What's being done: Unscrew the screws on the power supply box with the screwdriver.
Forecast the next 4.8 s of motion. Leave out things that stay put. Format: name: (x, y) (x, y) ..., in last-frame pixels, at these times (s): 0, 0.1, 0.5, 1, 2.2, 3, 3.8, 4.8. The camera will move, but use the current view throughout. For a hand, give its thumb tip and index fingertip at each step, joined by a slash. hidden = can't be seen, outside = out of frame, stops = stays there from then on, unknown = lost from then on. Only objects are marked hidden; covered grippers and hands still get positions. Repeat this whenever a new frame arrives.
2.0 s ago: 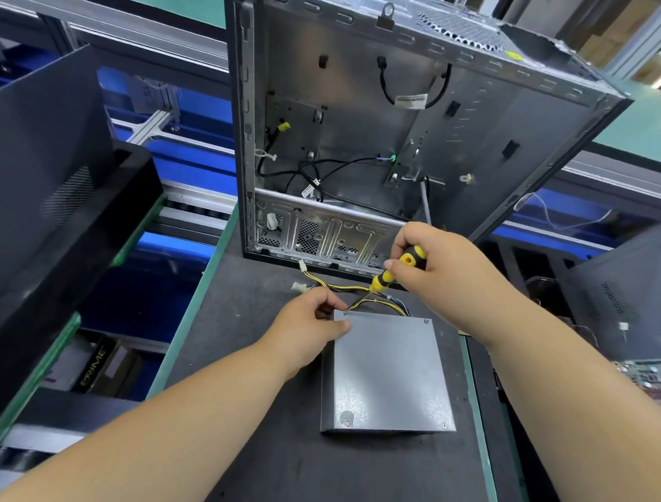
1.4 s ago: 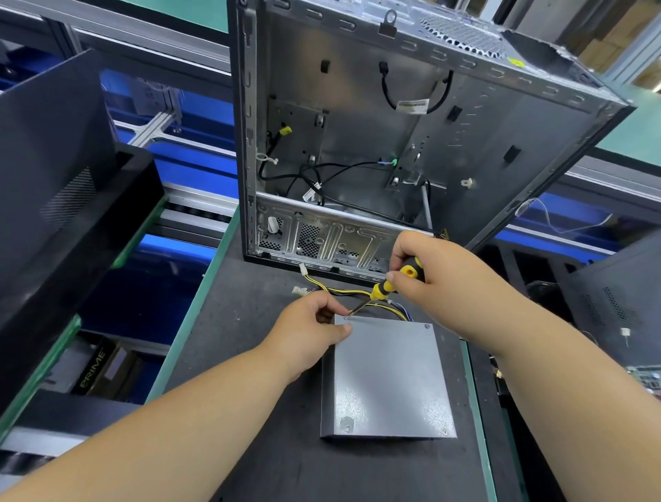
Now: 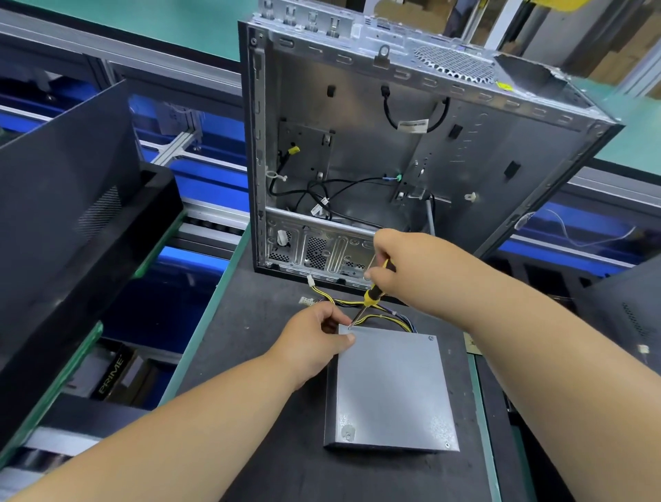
yellow and black screwdriver: (374, 294) (373, 291) (369, 299) (376, 295) (372, 294) (369, 289) (373, 299) (480, 313)
left hand: (355, 335)/(350, 323) (355, 335)/(349, 324) (354, 335)/(350, 324) (354, 335)/(350, 324) (352, 334)/(350, 324) (376, 308)/(380, 309) (353, 335)/(351, 324) (351, 323)/(366, 315)
right hand: (363, 267)/(386, 266) (362, 270)/(379, 268) (369, 286)/(364, 287) (366, 269)/(378, 263) (363, 265)/(375, 268) (352, 267)/(364, 269) (378, 251)/(378, 266) (514, 269)/(497, 285)

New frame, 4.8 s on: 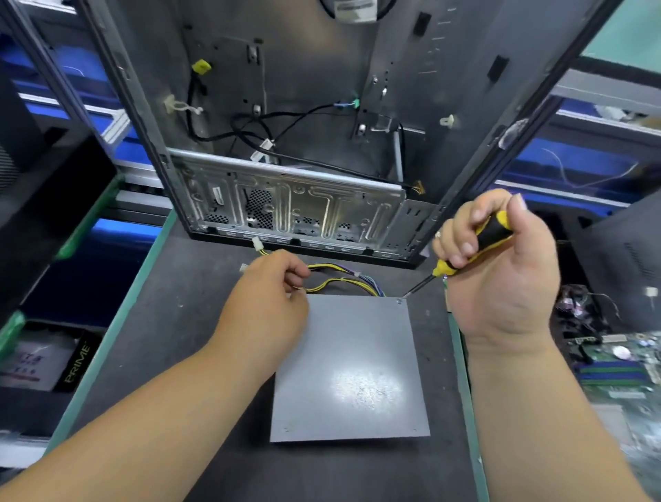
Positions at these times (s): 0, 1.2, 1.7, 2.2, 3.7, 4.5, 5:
yellow and black screwdriver: (450, 265) (435, 256) (436, 259) (442, 259) (445, 261) (436, 262) (453, 258)
left hand: (298, 291)/(313, 279) (403, 297)/(398, 297) (401, 303)/(399, 297) (401, 305)/(399, 297) (403, 304)/(401, 299) (400, 298)/(397, 297) (400, 298)/(400, 300)
right hand: (496, 200)/(472, 224) (446, 192)/(438, 215) (446, 186)/(443, 214) (469, 190)/(452, 215) (499, 183)/(448, 215) (462, 186)/(413, 216) (450, 197)/(500, 232)

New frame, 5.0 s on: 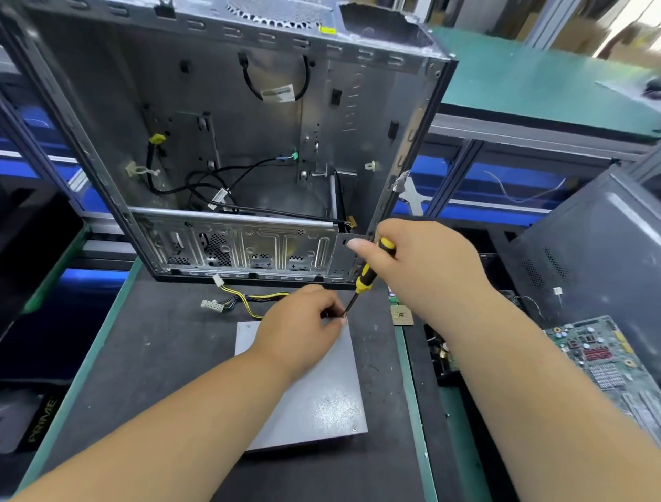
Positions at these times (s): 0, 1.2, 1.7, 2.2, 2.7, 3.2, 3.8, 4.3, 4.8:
yellow and black screwdriver: (365, 281) (354, 288) (359, 287) (358, 287) (356, 287) (361, 288) (361, 288) (364, 289) (369, 285)
right hand: (357, 234)/(397, 257) (352, 261)/(356, 259) (353, 253)/(366, 250) (355, 267)/(363, 262) (344, 254)/(360, 246) (349, 259)/(366, 256) (355, 263)/(364, 257) (354, 258)/(377, 257) (359, 251)/(383, 254)

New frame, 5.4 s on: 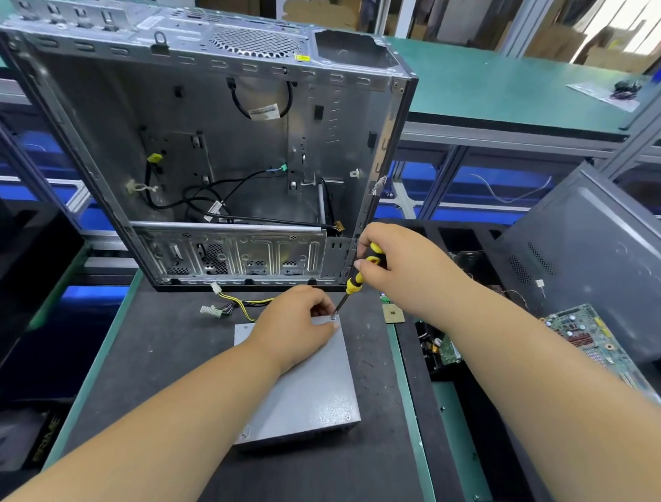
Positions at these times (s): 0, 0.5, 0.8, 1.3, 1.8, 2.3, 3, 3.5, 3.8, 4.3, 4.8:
left hand: (336, 321)/(334, 315) (335, 321)/(335, 317) (335, 321)/(335, 315) (335, 321)/(335, 316) (335, 319)/(335, 315) (332, 315)/(331, 314) (341, 309)/(334, 302) (341, 308)/(334, 293) (339, 308)/(334, 299) (333, 323)/(324, 321) (340, 320)/(333, 310)
right hand: (354, 260)/(360, 258) (359, 260)/(364, 259) (361, 264)/(364, 260) (336, 259)/(353, 258) (341, 253)/(367, 256) (344, 259)/(345, 251) (341, 254)/(355, 251) (344, 259)/(354, 256) (350, 260)/(355, 257) (356, 269)/(362, 263) (358, 267)/(363, 261)

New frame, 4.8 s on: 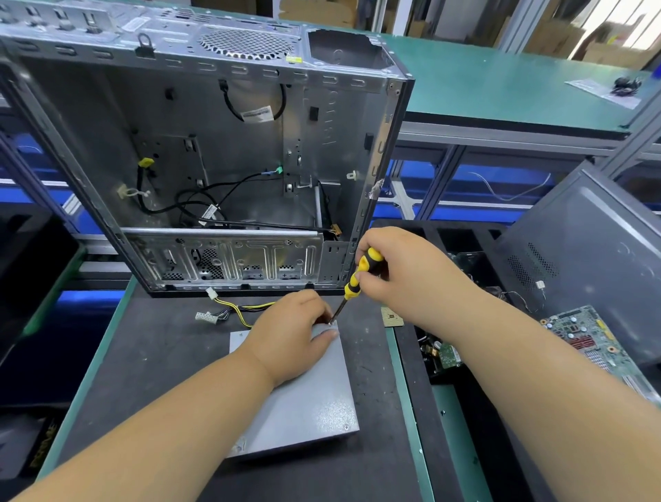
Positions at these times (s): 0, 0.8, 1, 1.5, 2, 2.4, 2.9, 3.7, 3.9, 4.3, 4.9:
yellow and black screwdriver: (353, 287) (342, 295) (343, 289) (345, 292) (339, 291) (348, 286) (348, 286) (341, 293) (342, 290) stops
left hand: (337, 326)/(330, 316) (334, 329)/(330, 320) (334, 330)/(330, 322) (332, 327)/(332, 322) (330, 327)/(331, 321) (328, 324)/(333, 319) (324, 326)/(334, 322) (321, 324)/(333, 323) stops
right hand: (355, 273)/(360, 267) (320, 272)/(347, 275) (345, 273)/(337, 261) (345, 280)/(336, 262) (331, 272)/(337, 268) (339, 262)/(351, 259) (352, 267)/(345, 259) (335, 276)/(340, 272) (334, 271)/(341, 269) (351, 276)/(341, 270) (339, 272)/(347, 268)

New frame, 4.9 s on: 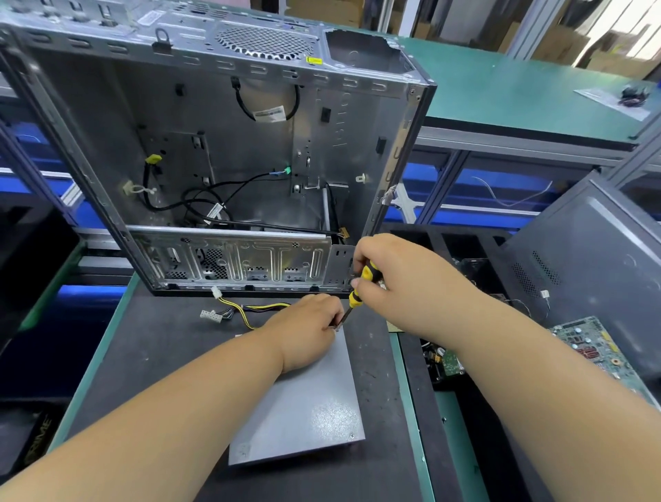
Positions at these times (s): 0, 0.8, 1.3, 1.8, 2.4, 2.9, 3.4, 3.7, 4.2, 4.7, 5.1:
yellow and black screwdriver: (356, 296) (358, 298) (359, 298) (360, 297) (360, 297) (363, 300) (362, 301) (362, 303) (365, 301) (370, 303) (377, 292)
left hand: (326, 325)/(333, 325) (327, 325)/(335, 324) (327, 325)/(336, 324) (326, 325)/(336, 324) (325, 325)/(335, 324) (326, 325)/(334, 327) (329, 325)/(336, 324) (328, 327)/(333, 328) (341, 326)/(335, 326) (346, 325)/(340, 324) (338, 317)/(331, 319)
right hand: (350, 278)/(358, 274) (351, 277)/(359, 275) (349, 273)/(367, 274) (351, 273)/(367, 272) (364, 282)/(363, 272) (360, 277)/(373, 277) (365, 274)/(373, 274) (354, 270)/(375, 277) (368, 281)/(380, 279) (369, 271)/(383, 280) (391, 273)/(394, 271)

